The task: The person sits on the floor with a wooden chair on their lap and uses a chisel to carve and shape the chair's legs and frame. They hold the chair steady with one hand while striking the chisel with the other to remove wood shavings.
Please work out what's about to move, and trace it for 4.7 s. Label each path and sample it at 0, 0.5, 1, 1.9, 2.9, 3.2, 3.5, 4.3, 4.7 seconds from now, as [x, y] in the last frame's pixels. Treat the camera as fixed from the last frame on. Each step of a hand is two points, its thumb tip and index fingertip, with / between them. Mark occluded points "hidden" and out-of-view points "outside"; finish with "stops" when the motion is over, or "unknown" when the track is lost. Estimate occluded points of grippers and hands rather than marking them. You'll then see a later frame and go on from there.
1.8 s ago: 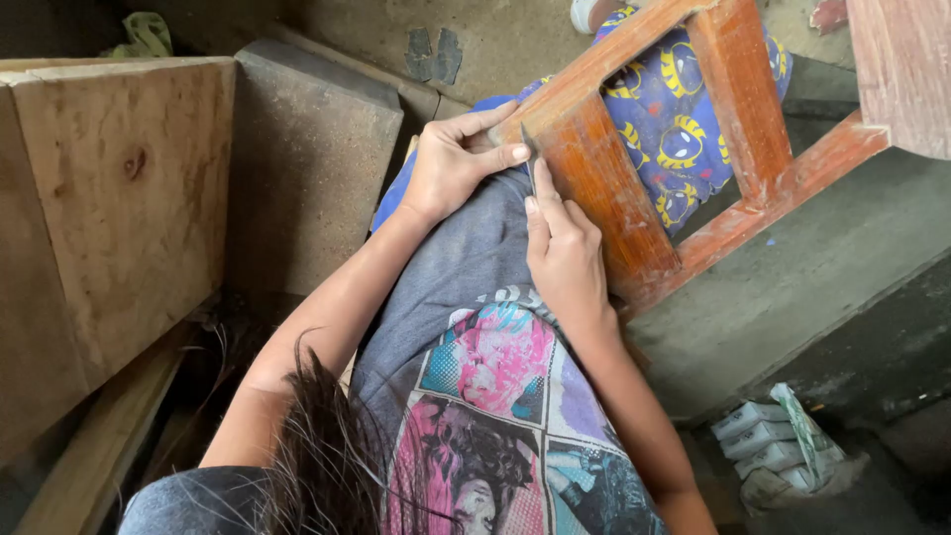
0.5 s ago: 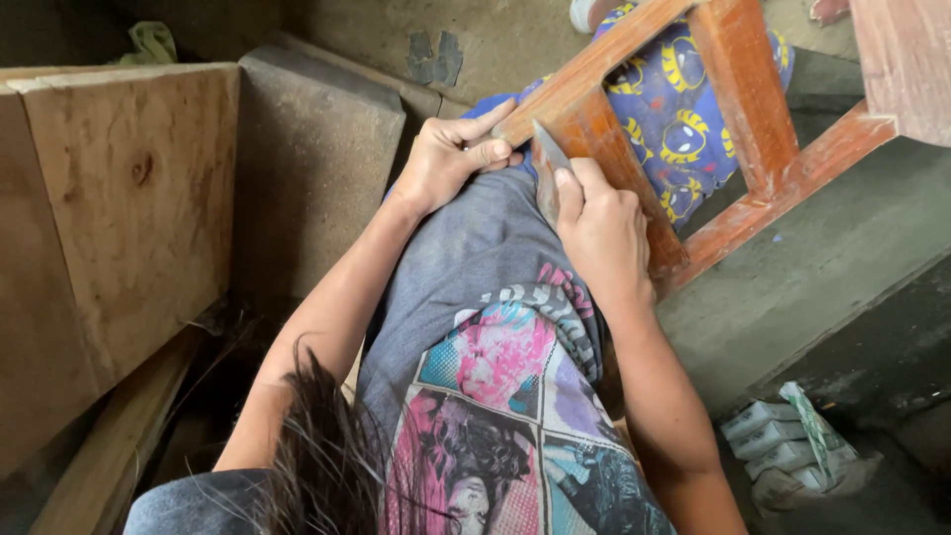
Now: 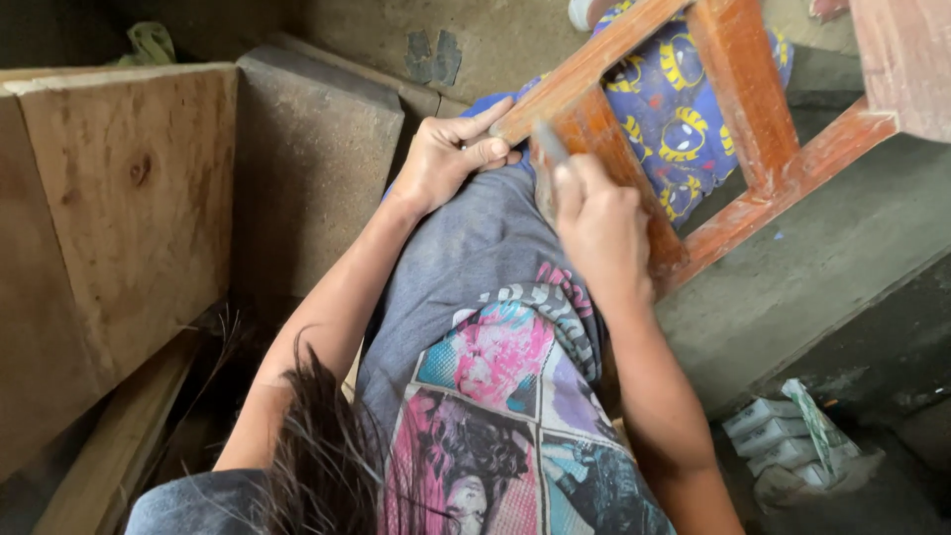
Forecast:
wooden chair with pale seat: [746, 91] [743, 84] [748, 83] [747, 86] [753, 84] [752, 87] [758, 85] stops
wooden-handled carving knife: [580, 201] [573, 212] [577, 218] [578, 192] [576, 215] [575, 212] [580, 212] [613, 191] [611, 191]
left hand: [517, 146]/[512, 101] [514, 146]/[509, 101] [504, 144]/[502, 101] [505, 137]/[506, 99] [502, 133]/[504, 97] stops
right hand: [564, 175]/[564, 172] [543, 183]/[546, 180] [541, 187]/[545, 182] [560, 164]/[562, 163] [540, 180]/[547, 186] [538, 181]/[548, 180] [540, 180]/[549, 181] [581, 151]/[588, 156] [567, 151]/[582, 158]

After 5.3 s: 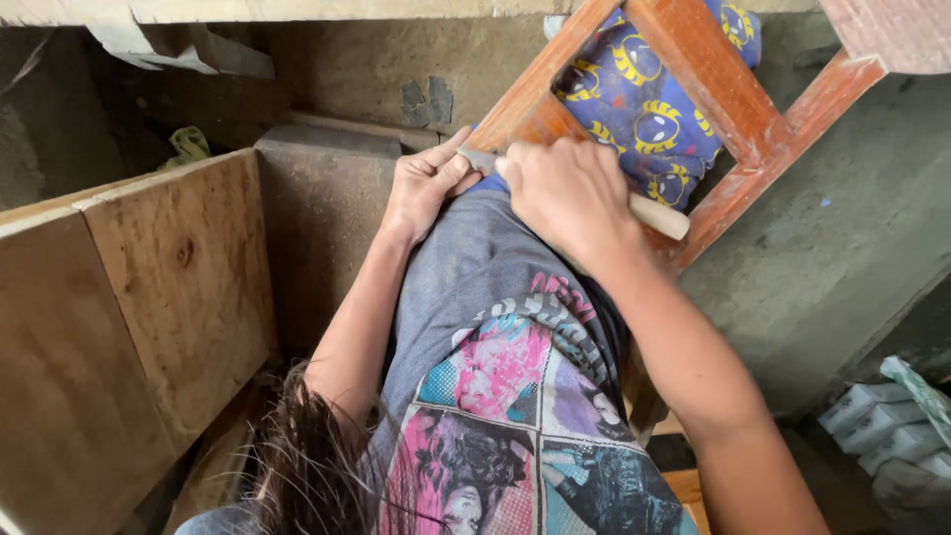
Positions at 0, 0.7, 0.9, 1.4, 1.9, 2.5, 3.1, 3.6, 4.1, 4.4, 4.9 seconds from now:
wooden chair with pale seat: [709, 74] [691, 72] [686, 69] [688, 71] [689, 75] [699, 75] [715, 85] stops
wooden-handled carving knife: [572, 189] [551, 149] [559, 155] [550, 156] [577, 130] [543, 188] [587, 193] [582, 204] [587, 198] [575, 205] [571, 205]
right hand: [507, 163]/[523, 179] [470, 129]/[488, 153] [473, 141]/[502, 147] [471, 155]/[475, 171] [510, 117]/[512, 132] [494, 165]/[472, 144] [521, 165]/[507, 140] [525, 179]/[506, 154] [530, 168]/[509, 149] [529, 183]/[496, 158] [520, 180]/[497, 161]

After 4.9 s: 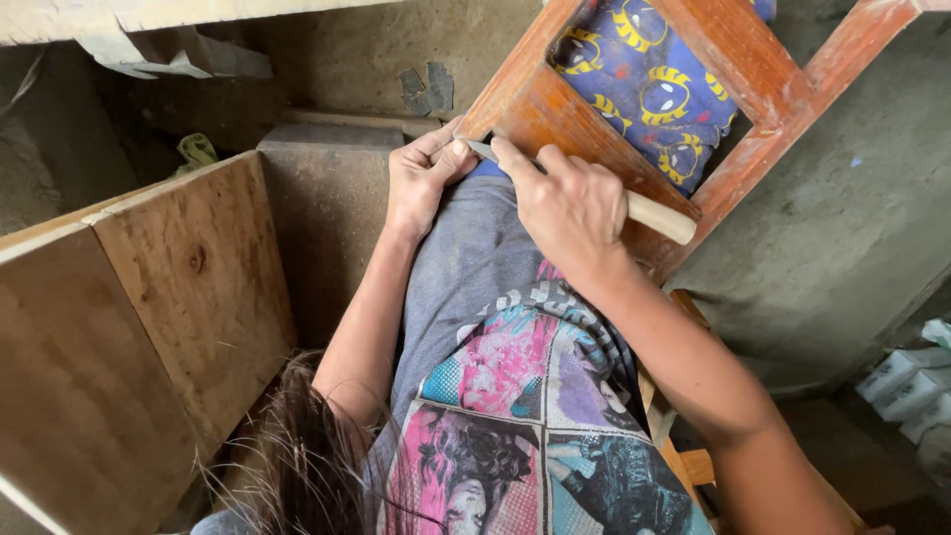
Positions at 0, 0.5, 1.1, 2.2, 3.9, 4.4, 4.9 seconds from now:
wooden chair with pale seat: [734, 45] [740, 46] [745, 43] [742, 50] [763, 45] [737, 52] [741, 51]
wooden-handled carving knife: [578, 186] [650, 95] [608, 161] [658, 144] hidden [571, 159] [613, 155]
left hand: [463, 146]/[460, 125] [470, 147]/[476, 119] [476, 147]/[477, 123] [470, 144]/[468, 125] [479, 147]/[479, 122] [464, 139]/[459, 120] [464, 141]/[459, 121]
right hand: [523, 163]/[497, 145] [591, 57]/[588, 23] [516, 144]/[512, 112] [603, 111]/[585, 83] unknown

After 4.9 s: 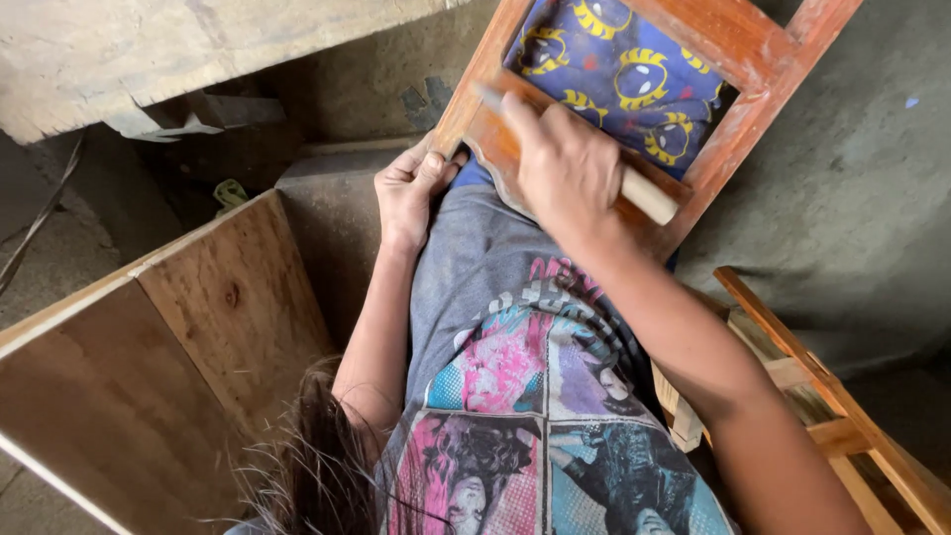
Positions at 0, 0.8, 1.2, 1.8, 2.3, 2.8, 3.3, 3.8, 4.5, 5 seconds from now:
wooden chair with pale seat: [701, 24] [710, 21] [696, 17] [694, 9] outside [674, 3] outside outside outside [686, 45]
wooden-handled carving knife: [574, 150] [573, 158] [568, 162] [543, 165] [546, 170] [577, 144] outside [902, 132] [803, 149] [761, 191]
left hand: [441, 155]/[436, 137] [441, 152]/[437, 135] [440, 147]/[436, 129] [431, 145]/[434, 131] [427, 148]/[434, 137] [431, 149]/[437, 138] [548, 77]/[556, 89] [574, 95]/[546, 23] [537, 26]/outside [543, 60]/outside
right hand: [520, 138]/[500, 114] [517, 145]/[497, 124] [516, 140]/[498, 119] [504, 146]/[475, 126] [501, 155]/[482, 139] [528, 141]/[506, 123] outside [933, 98]/[905, 104] [792, 85]/[835, 76] [758, 135]/[793, 118]

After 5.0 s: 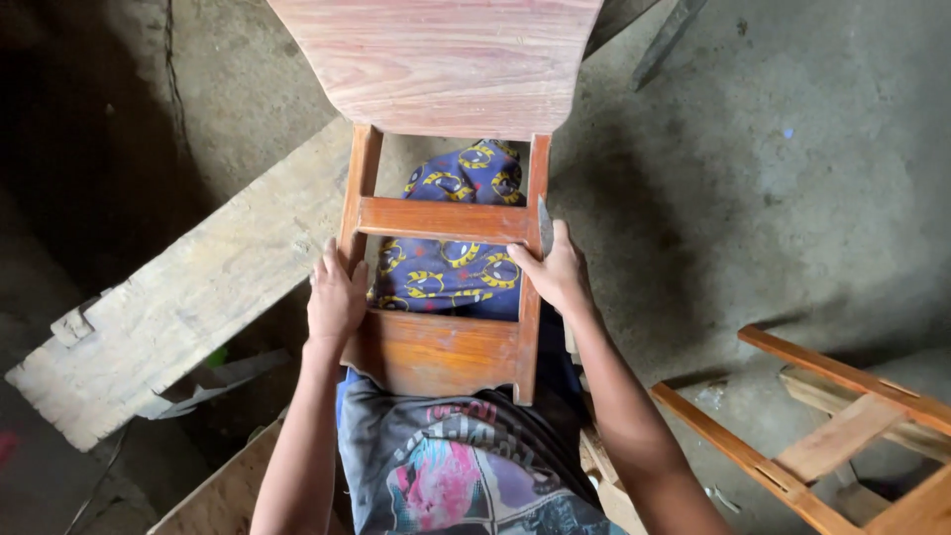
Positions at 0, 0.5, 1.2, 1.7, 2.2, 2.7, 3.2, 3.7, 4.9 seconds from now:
wooden chair with pale seat: [444, 220] [443, 211] [448, 201] [453, 201] [443, 205] [437, 208] [443, 207] [448, 205] [438, 218]
wooden-handled carving knife: [557, 275] [619, 192] [620, 190] [621, 188] [614, 185] [612, 174] [613, 150] [615, 151] [618, 178]
left hand: [365, 265]/[335, 242] [546, 184]/[526, 176] [550, 193]/[525, 201] [560, 202]/[551, 165] [553, 202]/[547, 168] [551, 204]/[545, 168] [552, 202]/[546, 168] [554, 205]/[549, 170] [547, 308]/[558, 287]
right hand: [516, 247]/[552, 222] [606, 169]/[594, 168] [572, 165]/[580, 171] [573, 153]/[580, 162] [563, 153]/[571, 157] [560, 143]/[567, 150] [560, 134]/[566, 140] [566, 132]/[572, 146] [562, 149]/[568, 157]

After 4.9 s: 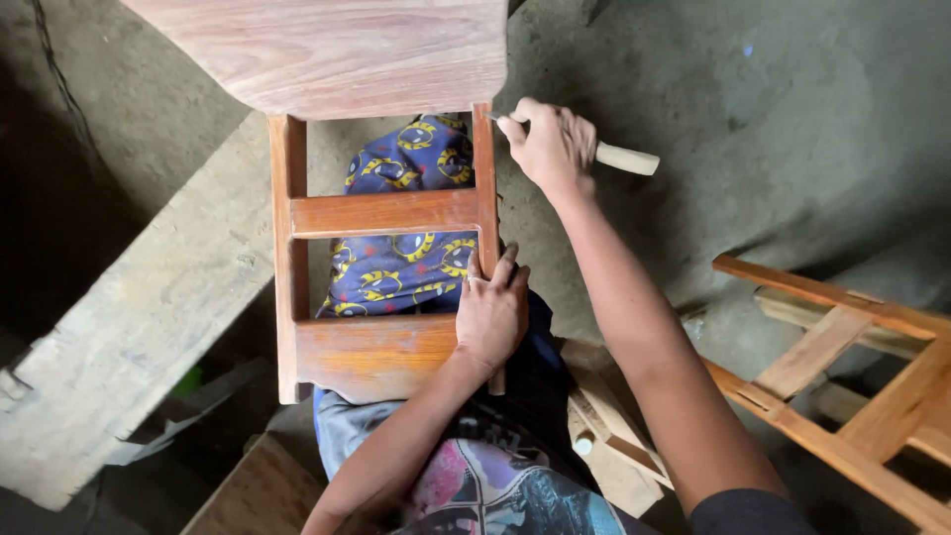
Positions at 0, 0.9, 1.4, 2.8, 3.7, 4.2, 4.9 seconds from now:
wooden chair with pale seat: [385, 213] [381, 211] [383, 212] [385, 216] [386, 214] [387, 209] [394, 178]
left hand: [516, 291]/[525, 267] [524, 293]/[518, 279] [524, 290]/[519, 277] [524, 290]/[521, 278] [527, 290]/[521, 279] [524, 293]/[528, 263] [563, 177]/[513, 113]

